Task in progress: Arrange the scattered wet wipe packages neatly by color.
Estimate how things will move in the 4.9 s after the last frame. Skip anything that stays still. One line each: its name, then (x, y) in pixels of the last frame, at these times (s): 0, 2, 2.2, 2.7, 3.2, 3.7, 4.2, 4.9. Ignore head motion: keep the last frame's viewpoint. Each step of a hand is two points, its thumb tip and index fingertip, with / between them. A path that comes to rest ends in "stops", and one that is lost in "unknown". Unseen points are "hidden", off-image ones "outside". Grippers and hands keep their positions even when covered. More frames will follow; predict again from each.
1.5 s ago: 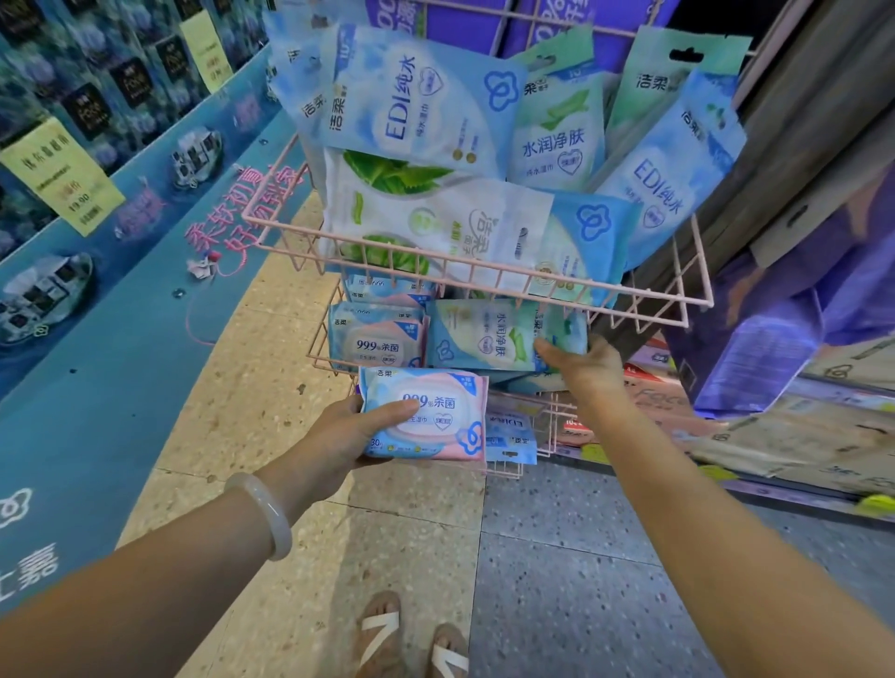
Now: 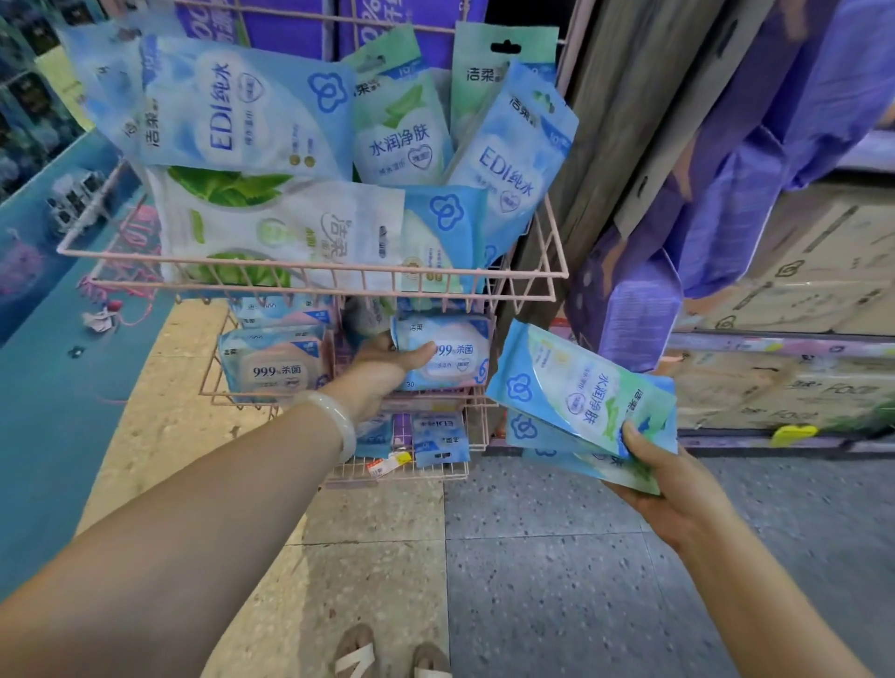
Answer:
bunch of green and blue wipe packs: (585, 401) (284, 453) (283, 455) (329, 468) (357, 493) (354, 533) (301, 456) (251, 219)
green and blue wipe pack: hidden (379, 322) (409, 322) (456, 440) (451, 475) (433, 471) (422, 364) (360, 147)
left hand: (435, 341)/(404, 331) (301, 437)/(317, 437) (297, 445)/(317, 442) (345, 458)/(357, 462) (392, 482)/(408, 472) (383, 465)/(426, 481) (405, 463)/(415, 357) (317, 167)/(350, 148)
right hand: (617, 425)/(616, 412) (430, 304)/(417, 301) (466, 300)/(450, 295) (510, 417)/(488, 402) (488, 408)/(480, 399) (458, 371)/(458, 358) (499, 290)/(445, 289) (378, 136)/(393, 164)

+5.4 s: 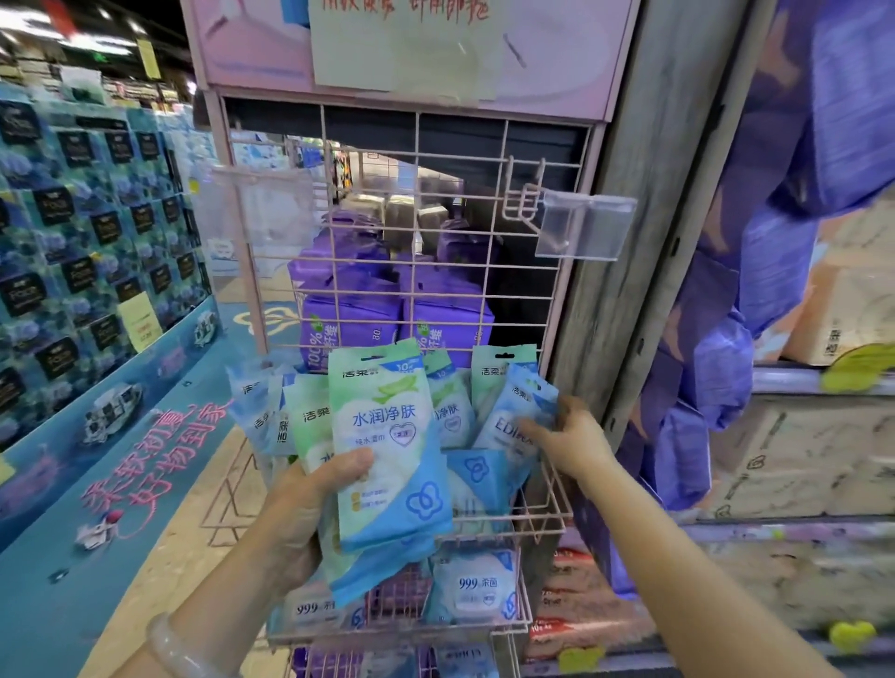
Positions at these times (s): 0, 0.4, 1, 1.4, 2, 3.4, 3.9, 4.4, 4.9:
bunch of green and blue wipe packs: (322, 489) (284, 499) (246, 511) (246, 515) (250, 512) (318, 516) (335, 516) (358, 510) (355, 491)
green and blue wipe pack: (387, 445) (353, 459) (316, 464) (314, 465) (320, 462) (385, 459) (400, 458) (429, 460) (517, 404)
blue EDI wipe pack: (516, 424) (505, 428) (484, 435) (459, 411) (446, 461) stops
green and blue wipe pack: (495, 372) (495, 372) (495, 372) (495, 372) (539, 424) (521, 391) (503, 417) (505, 404) hidden
left hand: (371, 467)/(379, 439) (335, 486)/(351, 458) (298, 490)/(322, 462) (297, 489)/(320, 461) (299, 486)/(323, 462) (367, 479)/(383, 449) (390, 478)/(395, 449) (406, 481)/(413, 451) (364, 470)/(375, 451)
right hand: (515, 420)/(550, 404) (517, 420)/(531, 407) (517, 387)/(519, 389) (508, 373)/(514, 378) (485, 482)/(509, 490) (532, 390)/(531, 371) (511, 414)/(524, 400) (424, 476)/(420, 461) (524, 418)/(525, 412)

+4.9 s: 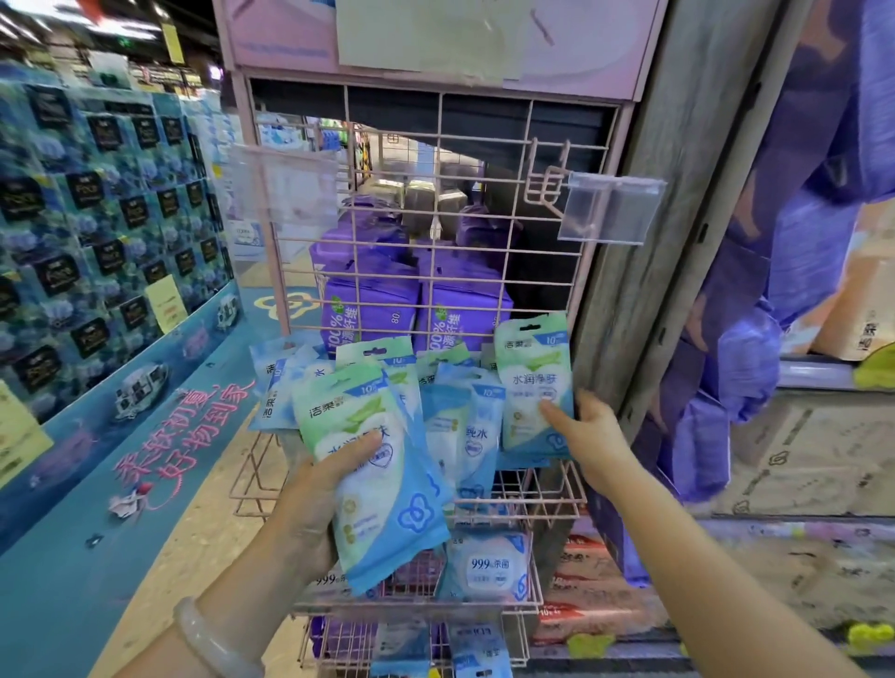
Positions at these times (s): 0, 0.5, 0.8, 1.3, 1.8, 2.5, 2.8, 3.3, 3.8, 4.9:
bunch of green and blue wipe packs: (373, 468) (330, 468) (331, 467) (330, 470) (335, 470) (342, 470) (345, 471) (346, 471) (323, 484) (232, 499)
green and blue wipe pack: (534, 390) (520, 412) (521, 413) (513, 364) (513, 364) (513, 364) (513, 364) (513, 364) hidden hidden
green and blue wipe pack: (445, 436) (445, 436) (445, 436) (437, 418) (472, 419) (530, 441) (529, 440) (525, 438) (528, 450) (528, 450)
blue EDI wipe pack: (401, 392) (401, 392) (401, 392) (401, 392) (401, 392) (401, 392) (401, 392) (401, 392) (401, 392) (336, 389)
left hand: (383, 448)/(393, 431) (338, 443)/(355, 428) (340, 441)/(354, 428) (339, 444)/(352, 431) (342, 447)/(355, 434) (351, 448)/(363, 434) (356, 448)/(369, 433) (356, 449)/(367, 438) (333, 459)/(346, 443) (237, 473)/(254, 464)
right hand: (541, 404)/(542, 398) (524, 428)/(541, 414) (536, 431)/(550, 415) (441, 394)/(466, 399) (508, 446)/(532, 401) (542, 434)/(571, 446) (503, 438)/(538, 391) (517, 453)/(547, 411) (444, 421)/(445, 376) (355, 395)/(373, 374)

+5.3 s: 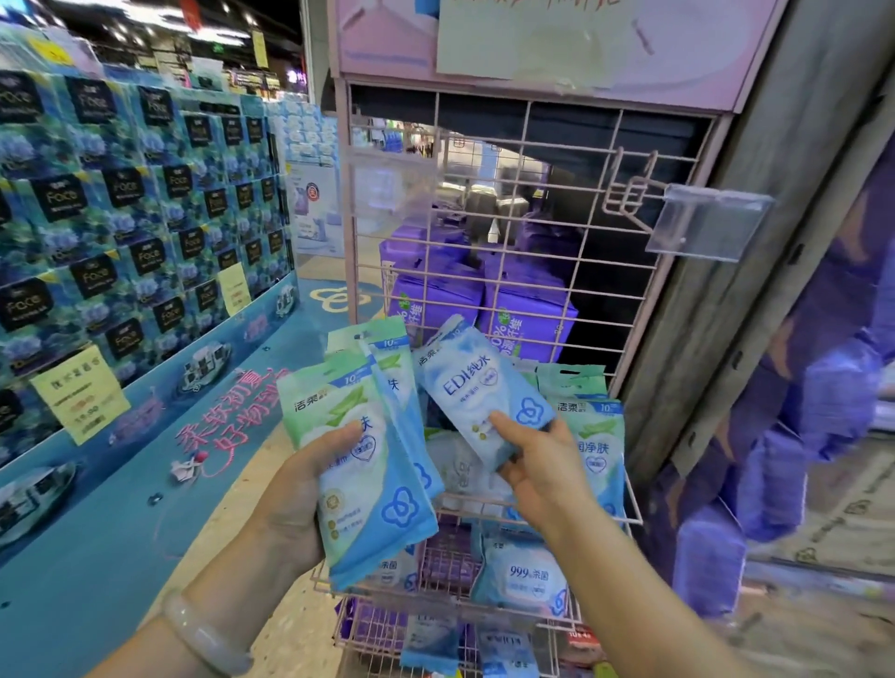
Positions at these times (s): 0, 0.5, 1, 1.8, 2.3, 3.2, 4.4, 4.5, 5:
bunch of green and blue wipe packs: (361, 461) (377, 454) (287, 467) (292, 487) (281, 498) (308, 623) (341, 532) (340, 524) (300, 514)
blue EDI wipe pack: (482, 391) (463, 421) (376, 456) (378, 472) (369, 480) (414, 614) (451, 524) (445, 515) (398, 507)
white wipe pack with green leaves: (459, 468) (451, 466) (445, 464) (453, 433) (454, 398) (487, 574) (531, 447) (524, 449) (442, 468)
left hand: (363, 436)/(382, 433) (378, 422)/(406, 409) (288, 432)/(310, 438) (300, 455)/(320, 457) (287, 466)/(308, 463) (311, 576)/(338, 602) (339, 496)/(368, 492) (338, 488)/(367, 484) (301, 479)/(336, 472)
right hand: (487, 416)/(509, 399) (451, 458)/(442, 452) (471, 464)/(501, 436) (446, 378)/(472, 366) (465, 405)/(479, 407) (486, 545)/(491, 526) (531, 426)/(530, 420) (525, 427)/(524, 426) (436, 441)/(453, 455)

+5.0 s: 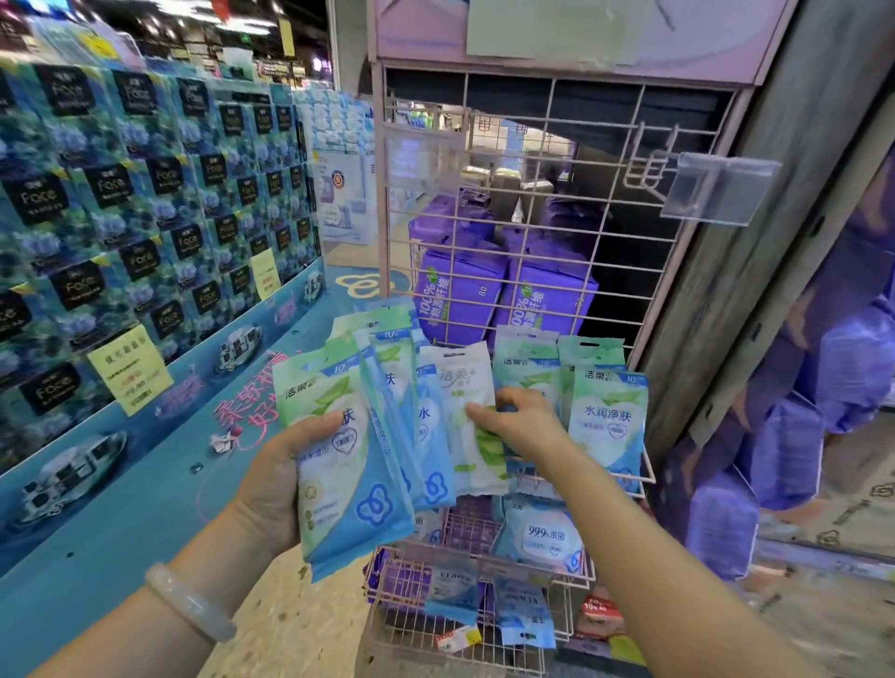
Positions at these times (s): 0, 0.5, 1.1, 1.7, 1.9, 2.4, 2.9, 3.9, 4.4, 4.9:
bunch of green and blue wipe packs: (345, 452) (300, 447) (323, 436) (355, 430) (355, 427) (350, 433) (360, 432) (385, 430) (368, 430) (384, 435)
blue EDI wipe pack: (432, 440) (388, 428) (410, 422) (439, 415) (438, 415) (431, 416) (442, 415) (467, 427) (447, 416) (465, 421)
white wipe pack with green leaves: (468, 419) (499, 353) (471, 373) (527, 403) stops
green and blue wipe pack: (527, 363) (527, 363) (527, 363) (521, 351) (520, 348) (516, 341) (528, 303) (606, 416) (607, 431) (607, 431)
left hand: (346, 422)/(376, 417) (298, 413)/(321, 405) (315, 406)/(342, 392) (351, 401)/(378, 392) (350, 402)/(377, 394) (349, 411)/(374, 403) (358, 406)/(383, 398) (384, 404)/(409, 396) (364, 406)/(387, 397) (381, 408)/(404, 399)
right hand: (463, 402)/(478, 416) (508, 356)/(504, 353) (477, 369)/(484, 372) (538, 404)/(568, 374) (519, 401)/(526, 367) (533, 350)/(539, 347) (558, 279)/(567, 289) (592, 362)/(607, 337) (515, 401)/(533, 380) (541, 348)/(547, 330)

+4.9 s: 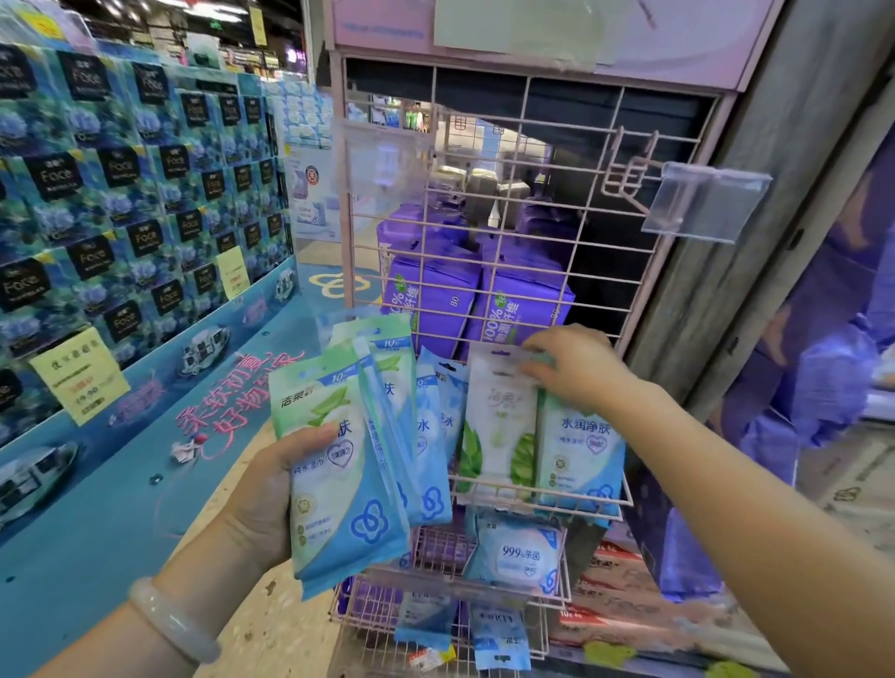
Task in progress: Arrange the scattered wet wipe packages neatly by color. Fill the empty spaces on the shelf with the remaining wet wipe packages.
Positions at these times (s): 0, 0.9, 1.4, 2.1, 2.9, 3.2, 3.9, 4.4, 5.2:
bunch of green and blue wipe packs: (340, 466) (271, 487) (346, 472) (367, 453) (417, 459) (453, 472) (489, 484) (512, 472) (549, 426)
blue EDI wipe pack: (431, 447) (369, 463) (433, 465) (453, 444) (499, 459) (538, 476) (475, 439) (436, 416) (452, 459)
green and blue wipe pack: (580, 454) (585, 439) (583, 440) (593, 408) (607, 433) (633, 424) stops
left hand: (337, 435)/(363, 424) (268, 454)/(304, 446) (346, 443)/(372, 438) (362, 423)/(390, 417) (419, 432)/(441, 429) (467, 451)/(477, 438) (503, 453)/(524, 459) (456, 414)/(511, 427) (446, 431)/(457, 434)
right hand: (514, 362)/(521, 342) (579, 450)/(602, 347) (569, 465)/(579, 385) (570, 432)/(583, 390) (559, 415)/(605, 400) (589, 406)/(644, 371) (468, 494)/(514, 466) (523, 443)/(562, 462) (588, 438)/(604, 458)

